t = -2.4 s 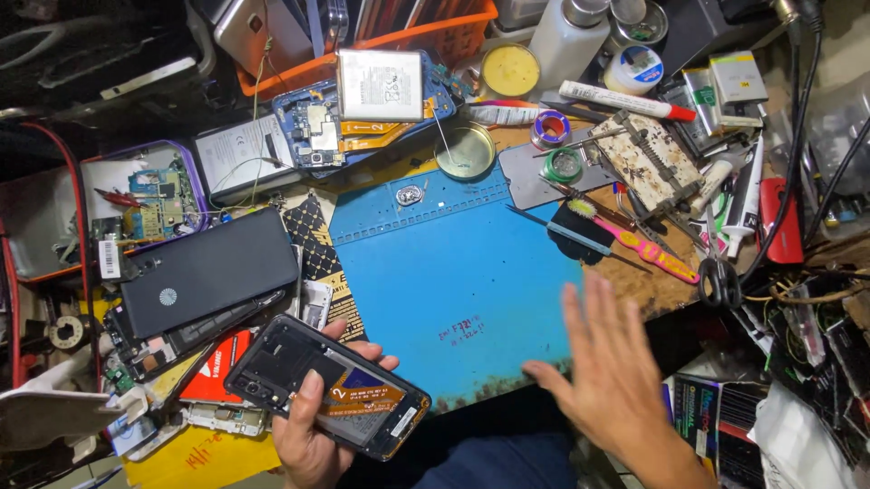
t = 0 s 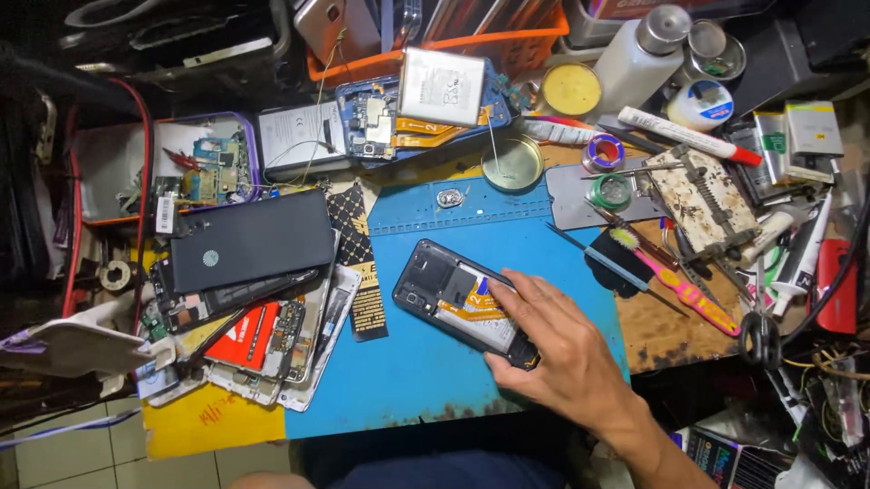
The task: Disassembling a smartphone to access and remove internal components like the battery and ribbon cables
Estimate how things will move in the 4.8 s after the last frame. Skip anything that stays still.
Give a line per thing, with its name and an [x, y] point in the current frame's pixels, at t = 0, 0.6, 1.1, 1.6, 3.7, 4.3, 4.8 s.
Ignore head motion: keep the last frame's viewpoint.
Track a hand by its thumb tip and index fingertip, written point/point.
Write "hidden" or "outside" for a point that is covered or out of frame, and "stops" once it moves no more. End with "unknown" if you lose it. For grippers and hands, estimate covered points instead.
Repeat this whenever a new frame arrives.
black smartphone with exposed orange ribbon cables: [465, 304] [469, 303] [483, 304] [433, 334] [370, 314] [400, 389] [410, 439]
black screen protector package: hidden hidden hidden hidden [847, 452] outside [491, 402]
right hand: [491, 353]/[494, 281] [494, 352]/[493, 285] [504, 347]/[503, 286] [460, 396]/[478, 319] outside outside outside/[571, 386]

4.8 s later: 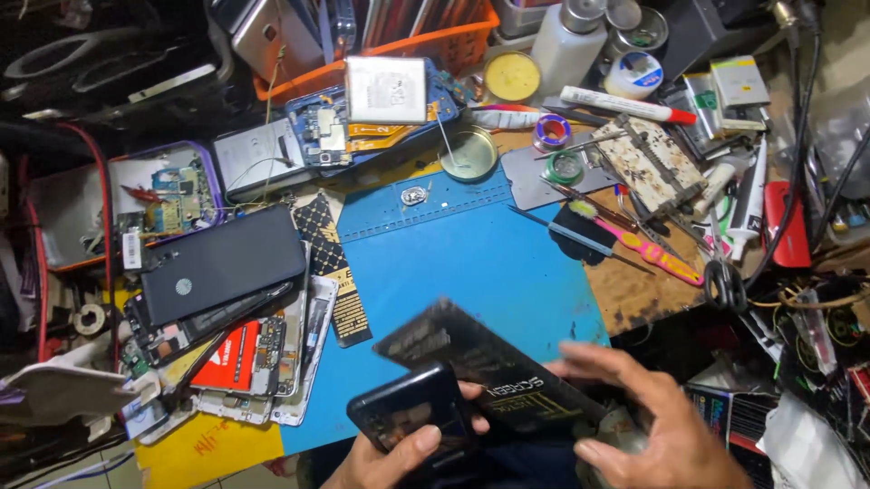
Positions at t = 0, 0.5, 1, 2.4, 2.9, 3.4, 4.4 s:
black smartphone with exposed orange ribbon cables: [415, 418] [321, 408] [295, 399] [320, 378] [335, 367] [337, 360] [379, 331]
black screen protector package: [489, 374] [423, 248] [545, 376] [518, 267] [554, 471] [473, 278] [534, 264]
left hand: [434, 421]/[466, 385] [321, 411]/[347, 347] [293, 405]/[321, 341] [315, 378]/[347, 321] [331, 362]/[357, 312] [337, 349]/[362, 301] [398, 313]/[342, 252]
right hand: [585, 448]/[562, 345] [458, 257]/[406, 234] [601, 365]/[523, 354] [549, 293]/[516, 245] [586, 472]/[570, 466] [496, 298]/[465, 232] [543, 299]/[550, 238]

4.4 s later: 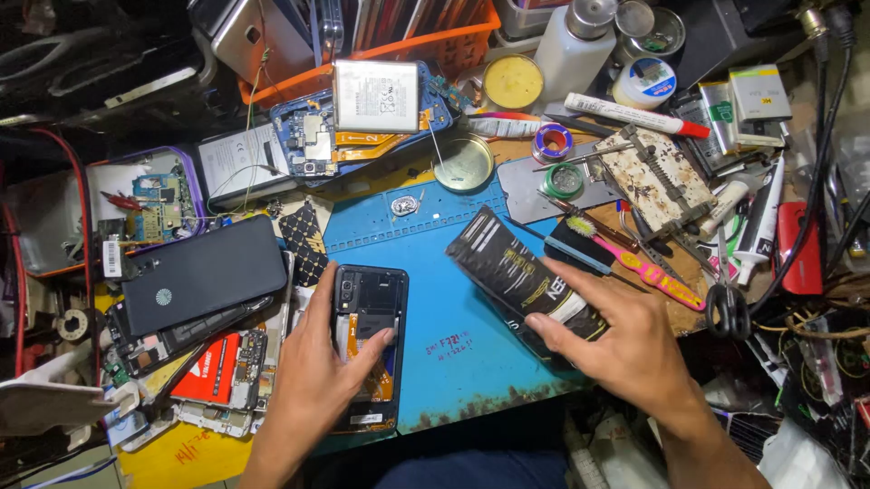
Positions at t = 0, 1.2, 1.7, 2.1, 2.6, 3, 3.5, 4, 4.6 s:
black screen protector package: [527, 287] [575, 421] outside outside [518, 484] outside outside [533, 435] [513, 318]
left hand: [386, 331]/[331, 264] outside/[613, 468] unknown
right hand: [536, 324]/[546, 260] outside/[626, 459] outside outside outside/[545, 462] outside outside [632, 434]/[661, 320] [560, 317]/[575, 282]

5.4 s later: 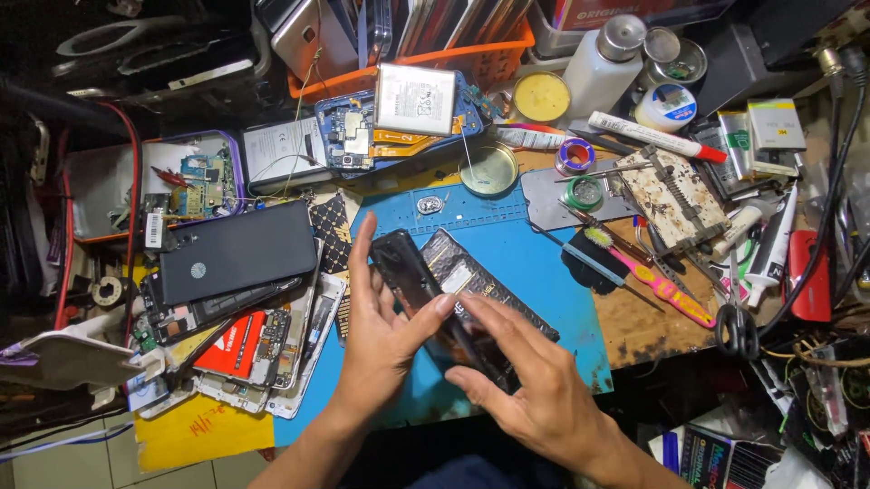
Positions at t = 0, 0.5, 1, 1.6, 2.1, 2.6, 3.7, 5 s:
black smartphone with exposed orange ribbon cables: [442, 315] [470, 296] [463, 295] [466, 266] [505, 324] [469, 299] [470, 287] [435, 290]
thin brown-handled screwdriver: [614, 239] [614, 239] [614, 239] [614, 239] [614, 239] [614, 239] [598, 234] [453, 239]
left hand: [447, 298]/[371, 217] [405, 311]/[365, 237] [401, 312]/[380, 241] [619, 399]/[594, 262] [485, 240]/[463, 146] [398, 253]/[393, 196] [447, 342]/[433, 249] [398, 343]/[385, 248]
right hand: [450, 375]/[464, 299] [482, 344]/[501, 265] [471, 347]/[477, 283] [537, 290]/[484, 271] [550, 322]/[479, 313] [477, 357]/[470, 300] [614, 240]/[608, 234] [456, 233]/[466, 187]

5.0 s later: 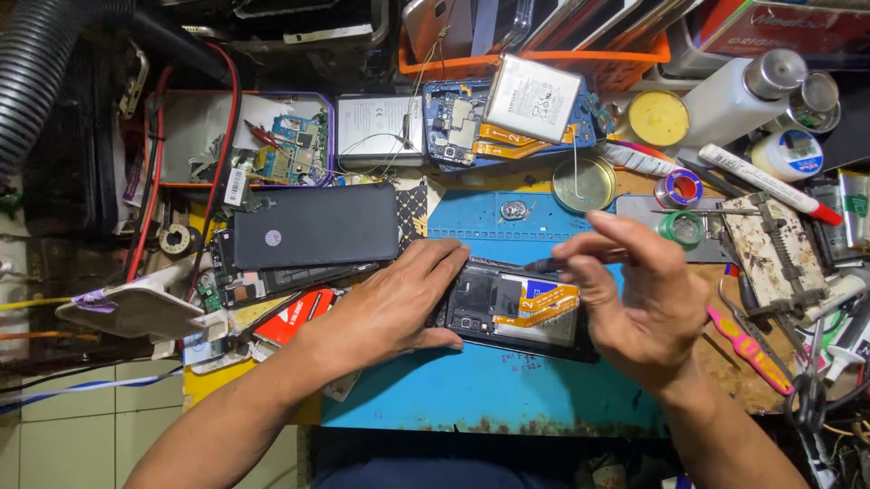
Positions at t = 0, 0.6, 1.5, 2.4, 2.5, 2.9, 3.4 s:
thin brown-handled screwdriver: [560, 264] [517, 249] [491, 262] hidden hidden hidden [472, 194]
dark phone back cover with round sticker: [315, 227] [315, 227] [315, 227] [295, 251] [294, 251] [285, 250] [279, 244]
left hand: [461, 350]/[466, 251] [452, 346]/[455, 258] [457, 348]/[459, 258] [376, 299]/[364, 232] [378, 295]/[361, 231] [376, 290]/[351, 228] [369, 257]/[359, 207]
right hand: [575, 262]/[604, 217] [522, 247]/[520, 219] [500, 270]/[486, 237] [453, 225]/[432, 199] [431, 204]/[408, 191] [389, 192]/[393, 194] [437, 220]/[427, 209]

